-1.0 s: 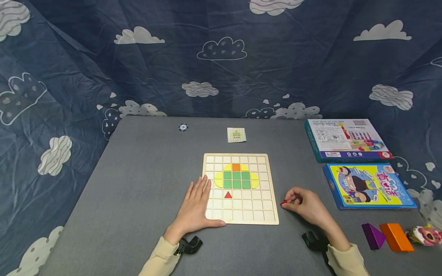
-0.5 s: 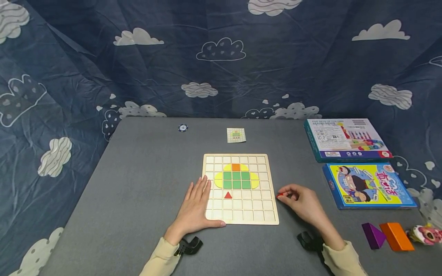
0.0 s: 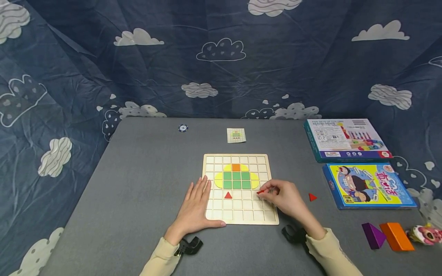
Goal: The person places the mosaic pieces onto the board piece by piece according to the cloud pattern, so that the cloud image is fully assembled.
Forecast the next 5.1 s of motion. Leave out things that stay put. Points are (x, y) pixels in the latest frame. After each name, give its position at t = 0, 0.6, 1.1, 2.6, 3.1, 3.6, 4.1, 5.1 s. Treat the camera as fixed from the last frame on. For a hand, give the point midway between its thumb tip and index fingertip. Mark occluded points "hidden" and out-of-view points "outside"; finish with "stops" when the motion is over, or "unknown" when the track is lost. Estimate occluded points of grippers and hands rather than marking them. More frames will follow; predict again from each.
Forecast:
red triangle mosaic piece: (260, 192) (242, 193) (237, 195) stops
right hand: (267, 194) (249, 192) (243, 194) (244, 193) (247, 194) (273, 188) (300, 187) (312, 197)

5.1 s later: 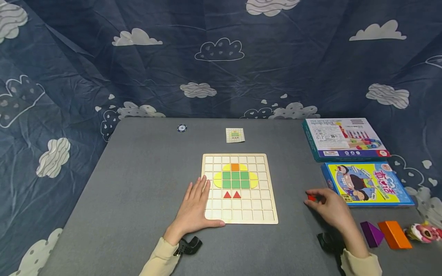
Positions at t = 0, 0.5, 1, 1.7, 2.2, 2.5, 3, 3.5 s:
red triangle mosaic piece: (311, 198) (311, 200) (310, 201) (284, 199) (256, 195) (247, 195) stops
right hand: (311, 196) (313, 199) (311, 202) (289, 197) (262, 195) (254, 194) stops

